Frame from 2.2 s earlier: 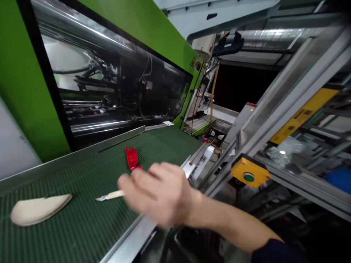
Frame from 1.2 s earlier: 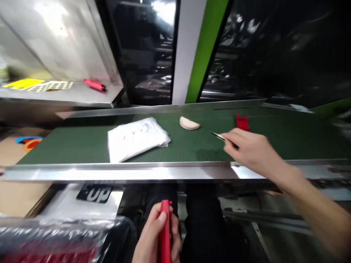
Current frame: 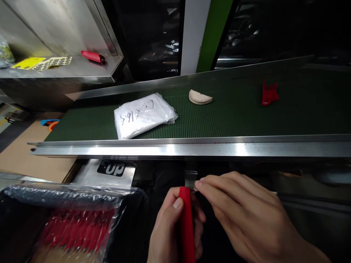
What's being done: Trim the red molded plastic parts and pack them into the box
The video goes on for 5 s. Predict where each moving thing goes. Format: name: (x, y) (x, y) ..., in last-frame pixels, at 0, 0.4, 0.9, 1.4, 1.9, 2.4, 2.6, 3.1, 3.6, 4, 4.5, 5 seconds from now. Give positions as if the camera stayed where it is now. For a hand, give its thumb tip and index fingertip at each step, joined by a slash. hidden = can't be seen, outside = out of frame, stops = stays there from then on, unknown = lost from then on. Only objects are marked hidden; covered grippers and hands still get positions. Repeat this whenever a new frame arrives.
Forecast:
trimming knife with pale handle: (228, 190) (229, 194) (225, 227) (223, 209) (221, 192) (225, 192) (228, 193) (220, 197) (222, 198) (226, 194) (244, 185) (272, 129)
red molded plastic part: (186, 225) (188, 228) (179, 224) (175, 217) (179, 223) (180, 226) (179, 225) (179, 228) (180, 231) (184, 235) (186, 242) (208, 105)
left hand: (180, 194)/(194, 205) (181, 195)/(194, 205) (173, 185)/(185, 198) (185, 189)/(180, 190) (198, 210)/(186, 207) (201, 216)/(189, 212) (196, 218)/(189, 214) (191, 225)/(191, 219) (184, 219)/(193, 219) (186, 218)/(198, 220) (185, 215)/(195, 220) (216, 108)/(219, 99)
right hand: (217, 201)/(197, 185) (220, 205)/(198, 189) (214, 235)/(192, 225) unknown

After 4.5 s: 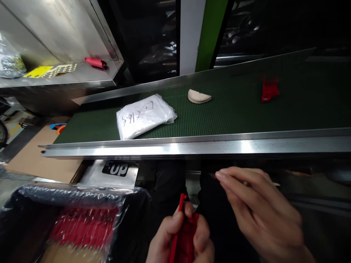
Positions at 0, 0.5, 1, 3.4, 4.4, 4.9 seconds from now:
trimming knife with pale handle: (241, 180) (273, 124) (293, 89) (222, 162) (222, 179) hidden
red molded plastic part: (184, 235) (198, 110) (204, 118) stops
red molded plastic part: (269, 90) (269, 90) (266, 80) (187, 191) (183, 197) (178, 201)
left hand: (183, 209)/(192, 214) (213, 105)/(217, 96) (213, 113)/(221, 104) (182, 173)/(192, 175) (177, 173)/(186, 175) (171, 170)/(180, 171)

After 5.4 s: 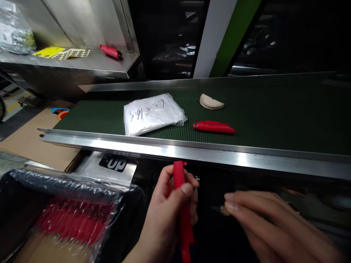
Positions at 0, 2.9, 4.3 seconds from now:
red molded plastic part: (183, 210) (198, 258) outside
left hand: (190, 181)/(189, 179) (186, 229)/(210, 250) (204, 239)/outside

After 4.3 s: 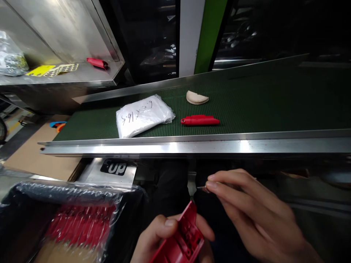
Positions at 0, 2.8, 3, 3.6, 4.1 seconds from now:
trimming knife with pale handle: (230, 185) (265, 109) (259, 109) (252, 109) (252, 109)
red molded plastic part: (180, 240) (154, 194) (156, 194) (173, 184) (166, 184)
left hand: (182, 216)/(208, 235) (143, 171)/(153, 162) (146, 173)/(149, 169) (156, 182)/(166, 179) (153, 184)/(165, 183)
right hand: (228, 200)/(208, 189) (242, 113)/(232, 110) (228, 128)/(219, 121) (195, 194)/(190, 178) (187, 182)/(182, 173)

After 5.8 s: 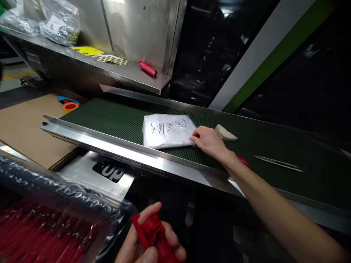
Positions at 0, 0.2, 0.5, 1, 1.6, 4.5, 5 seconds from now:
red molded plastic part: hidden (162, 238) (176, 249) (176, 246) (196, 239) outside hidden
small clear plastic bag: hidden (199, 145) (197, 231) (198, 219) (212, 231) outside hidden
right hand: (190, 137)/(193, 139) (195, 136)/(198, 145) (194, 211)/(197, 226) (209, 221)/(209, 231) (221, 241)/(222, 243) unknown

